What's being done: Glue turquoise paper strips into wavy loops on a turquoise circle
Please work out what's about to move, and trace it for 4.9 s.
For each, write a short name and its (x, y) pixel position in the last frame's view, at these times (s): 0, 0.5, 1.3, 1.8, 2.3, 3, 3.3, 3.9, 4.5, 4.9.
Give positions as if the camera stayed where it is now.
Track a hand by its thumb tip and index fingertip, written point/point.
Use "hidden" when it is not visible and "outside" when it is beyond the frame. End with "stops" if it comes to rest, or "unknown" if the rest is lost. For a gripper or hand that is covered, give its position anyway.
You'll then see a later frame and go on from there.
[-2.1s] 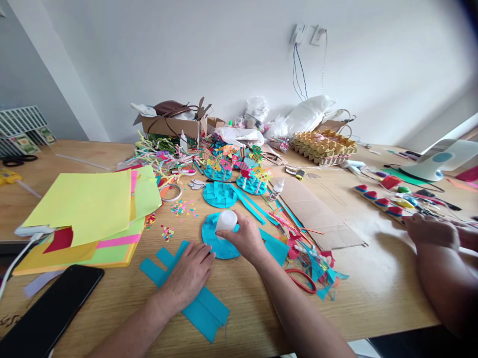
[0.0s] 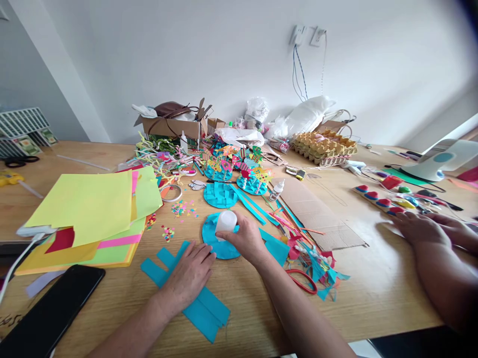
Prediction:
white glue bottle: (226, 223) (229, 221) (258, 217) (264, 220) (256, 237) (256, 235) (264, 232) (235, 237) (256, 207) (268, 186)
left hand: (209, 267)/(219, 258) (208, 266)/(218, 258) (218, 284)/(230, 280) (252, 295)/(263, 290) (218, 300)/(230, 285) (221, 291)/(233, 272) (234, 296)/(246, 276) (244, 242)/(237, 227) (248, 251)/(242, 229) (219, 276)/(229, 265)
right hand: (217, 232)/(223, 222) (220, 228)/(227, 221) (265, 210)/(262, 213) (272, 214)/(267, 214) (256, 233)/(266, 228) (253, 233)/(267, 228) (272, 228)/(274, 225) (252, 247)/(253, 233) (252, 219)/(251, 209) (263, 196)/(265, 194)

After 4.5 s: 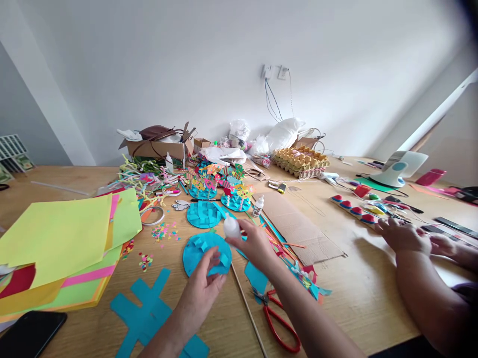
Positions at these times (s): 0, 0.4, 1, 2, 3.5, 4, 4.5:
white glue bottle: (232, 227) (247, 204) (253, 207) stops
turquoise paper strip: (145, 311) (145, 311) (145, 311) (126, 330) (107, 290) (176, 313) (225, 309)
left hand: (225, 275)/(221, 251) (196, 306)/(207, 292) (158, 305)/(168, 289) (114, 344)/(138, 320) (149, 344)/(160, 329) (189, 301)/(188, 295) (212, 289)/(213, 273)
right hand: (228, 240)/(228, 229) (243, 213)/(246, 211) (251, 219)/(252, 214) outside (170, 277)/(164, 277) (249, 312)/(247, 313) (283, 312)/(277, 307)

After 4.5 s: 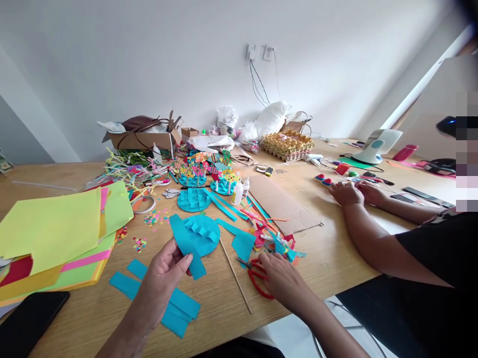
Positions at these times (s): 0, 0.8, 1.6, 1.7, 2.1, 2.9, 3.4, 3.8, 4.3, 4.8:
turquoise paper strip: (185, 244) (233, 218) (251, 201) (253, 201) (258, 206) (258, 207) (262, 210) (265, 214) stops
red-handled scissors: (257, 275) (274, 247) (283, 265) (285, 267) (285, 261) (281, 261) (285, 263) stops
left hand: (195, 253)/(198, 243) (244, 231)/(236, 218) (264, 216)/(259, 198) (268, 218)/(260, 198) (272, 221)/(265, 202) (275, 223)/(270, 205) (279, 226)/(273, 206) (281, 231)/(277, 214) (281, 231)/(276, 215) (278, 227)/(277, 210)
right hand: (264, 272)/(260, 269) (250, 249)/(251, 245) (264, 252)/(265, 274) (263, 252)/(264, 273) (264, 248)/(268, 273) (263, 249)/(262, 269) (265, 252)/(265, 270) stops

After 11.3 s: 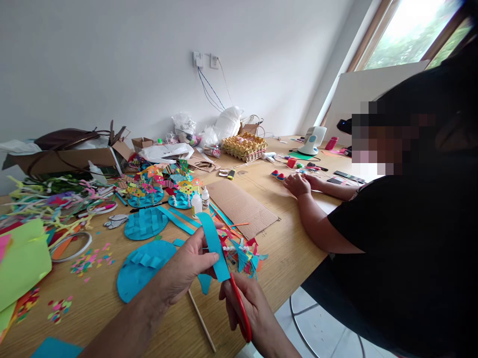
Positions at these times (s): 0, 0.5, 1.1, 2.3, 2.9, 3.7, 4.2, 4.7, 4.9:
turquoise paper strip: (214, 244) (214, 244) (215, 245) (209, 251) (191, 247) (186, 267) (186, 242) (189, 248) (196, 248)
red-handled scissors: (236, 296) (237, 297) (236, 296) (240, 281) (241, 278) (222, 206) (212, 264) (226, 261) (227, 268)
left hand: (226, 256)/(226, 228) (226, 256)/(226, 225) (225, 257)/(225, 228) (224, 258)/(221, 227) (182, 232)/(181, 218) (192, 276)/(192, 284) (192, 230)/(196, 233) (190, 237)/(192, 225) (198, 240)/(200, 217)
right hand: (224, 276)/(221, 303) (224, 276)/(222, 302) (225, 278)/(224, 302) (219, 282)/(227, 284) (222, 279)/(229, 283) (215, 218)/(217, 220) (191, 266)/(201, 268) (213, 248)/(215, 268) (204, 261)/(208, 280)

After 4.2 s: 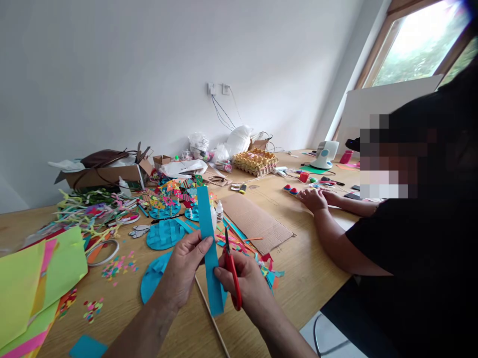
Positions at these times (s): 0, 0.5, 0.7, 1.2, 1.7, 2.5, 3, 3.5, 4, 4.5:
turquoise paper strip: (209, 249) (213, 253) (219, 254) (221, 256) (227, 263) (231, 267) (232, 267) (232, 269) stops
red-handled scissors: (232, 271) (244, 269) (245, 276) (248, 296) (251, 299) (255, 304) (253, 301) (249, 302) (249, 300) (245, 293)
left hand: (215, 238)/(217, 241) (214, 243)/(215, 233) (221, 246)/(222, 227) (223, 244)/(221, 227) (229, 250)/(227, 231) (233, 253)/(232, 238) (233, 253)/(233, 233) (230, 244)/(228, 232) (231, 249)/(230, 236) (230, 250)/(229, 237)
right hand: (214, 271)/(222, 275) (232, 256)/(234, 276) (225, 268)/(228, 288) (230, 275)/(231, 301) (231, 277)/(240, 303) (234, 273)/(240, 302) (233, 277)/(241, 303) (230, 277)/(235, 303) stops

